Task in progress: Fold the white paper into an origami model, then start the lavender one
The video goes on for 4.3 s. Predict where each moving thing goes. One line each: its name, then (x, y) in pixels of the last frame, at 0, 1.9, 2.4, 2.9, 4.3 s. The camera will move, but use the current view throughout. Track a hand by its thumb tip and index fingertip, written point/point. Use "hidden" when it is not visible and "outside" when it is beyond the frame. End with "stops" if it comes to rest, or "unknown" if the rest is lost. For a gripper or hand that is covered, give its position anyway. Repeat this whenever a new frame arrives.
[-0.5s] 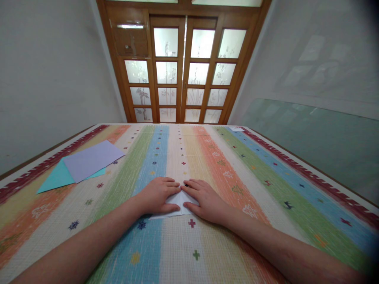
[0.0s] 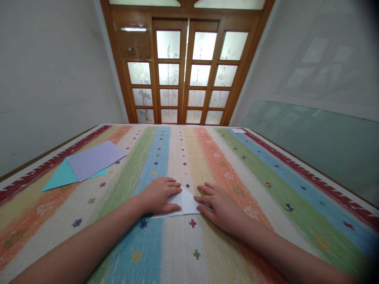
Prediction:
white origami paper: (184, 204) (184, 204) (184, 204) (184, 204) (178, 185)
left hand: (181, 212)/(184, 192) (180, 211)/(184, 192) (181, 211)/(184, 191) (180, 205)/(184, 192) (169, 173)/(165, 174)

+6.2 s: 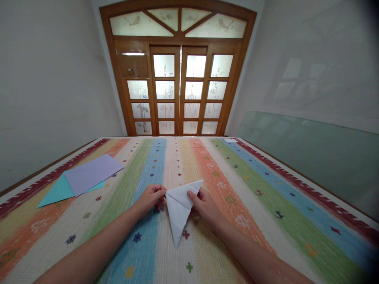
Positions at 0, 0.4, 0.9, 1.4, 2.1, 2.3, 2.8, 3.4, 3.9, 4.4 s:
white origami paper: (179, 205) (171, 209) (162, 203) (163, 201) (163, 200) (163, 200) (163, 200) (161, 200) (162, 200) (161, 203)
left hand: (168, 191)/(166, 197) (165, 190)/(161, 195) (158, 186)/(157, 191) (160, 184)/(158, 190) stops
right hand: (188, 192)/(186, 194) (194, 189)/(192, 183) (186, 201)/(185, 187) (184, 201)/(183, 193) (185, 199)/(183, 191) (185, 199)/(183, 190) (185, 197)/(184, 190) (186, 194)/(184, 193) (188, 192)/(186, 194) (183, 199)/(182, 200)

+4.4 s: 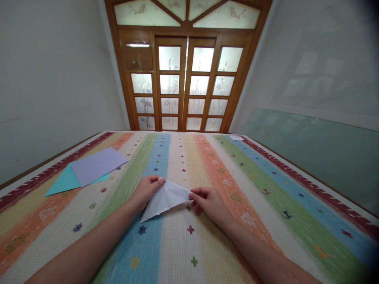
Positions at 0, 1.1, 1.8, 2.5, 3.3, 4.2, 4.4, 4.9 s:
white origami paper: (166, 197) (169, 198) (168, 218) (170, 220) (176, 202) (166, 203) (168, 205) (171, 209)
left hand: (166, 180)/(164, 184) (167, 181)/(164, 185) (172, 198)/(169, 205) (173, 199)/(171, 206) (170, 186)/(167, 191) (168, 182)/(166, 188) (170, 184)/(167, 190) (172, 187)/(169, 193)
right hand: (189, 195)/(188, 196) (193, 189)/(191, 192) (189, 193)/(188, 200) (190, 192)/(188, 200) (199, 184)/(197, 192) (188, 197)/(189, 205) (188, 198)/(191, 207) (186, 200)/(190, 207)

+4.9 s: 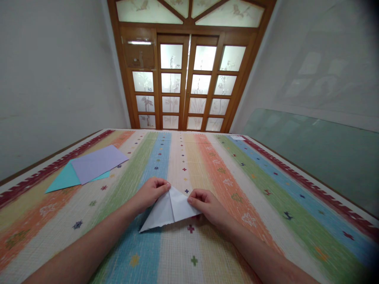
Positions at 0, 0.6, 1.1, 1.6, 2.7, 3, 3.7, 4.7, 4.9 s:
white origami paper: (172, 208) (173, 212) (175, 219) (177, 217) (173, 207) (175, 215) (180, 201) (179, 199) (177, 206)
left hand: (172, 186)/(170, 192) (174, 188)/(173, 194) (177, 193)/(175, 200) (173, 185)/(176, 194) (175, 189)/(173, 193) (179, 197)/(176, 201) (177, 199)/(184, 190) (175, 196)/(181, 191) (176, 194)/(179, 191)
right hand: (186, 199)/(190, 206) (185, 200)/(187, 207) (184, 205)/(189, 211) (185, 203)/(188, 207) (187, 206)/(181, 187) (184, 212)/(180, 200) (191, 193)/(189, 193) (193, 187)/(185, 190) (191, 190)/(185, 190)

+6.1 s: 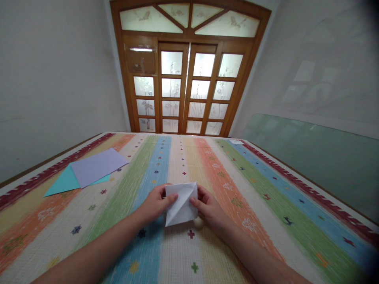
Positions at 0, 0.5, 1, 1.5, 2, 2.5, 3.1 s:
white origami paper: (181, 204) (185, 199) (190, 191) (192, 189) (187, 193) (180, 206) (180, 214)
left hand: (178, 195)/(179, 193) (168, 182)/(172, 185) (175, 191)/(175, 190) (178, 195)/(177, 189) (179, 198)/(185, 195) (180, 208)/(188, 201) (179, 214)/(187, 215)
right hand: (191, 199)/(187, 189) (196, 191)/(191, 187) (200, 193)/(201, 185) (201, 196)/(202, 185) (198, 191)/(197, 183) (188, 204)/(188, 190) (190, 203)/(185, 194)

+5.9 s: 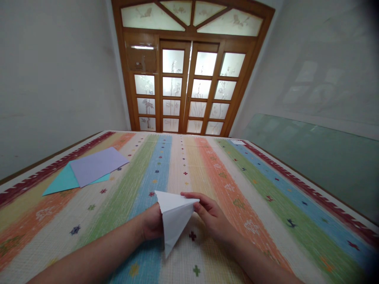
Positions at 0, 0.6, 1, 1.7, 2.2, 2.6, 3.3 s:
white origami paper: (174, 215) (188, 196) (189, 212) (188, 211) (186, 204) (179, 220) (181, 211)
left hand: (181, 202)/(188, 210) (175, 192)/(184, 198) unknown
right hand: (194, 202)/(185, 196) (208, 186)/(199, 186) (200, 190)/(197, 199) (193, 199)/(191, 195) (197, 196)/(195, 183) (190, 204)/(185, 194) (197, 200)/(190, 196)

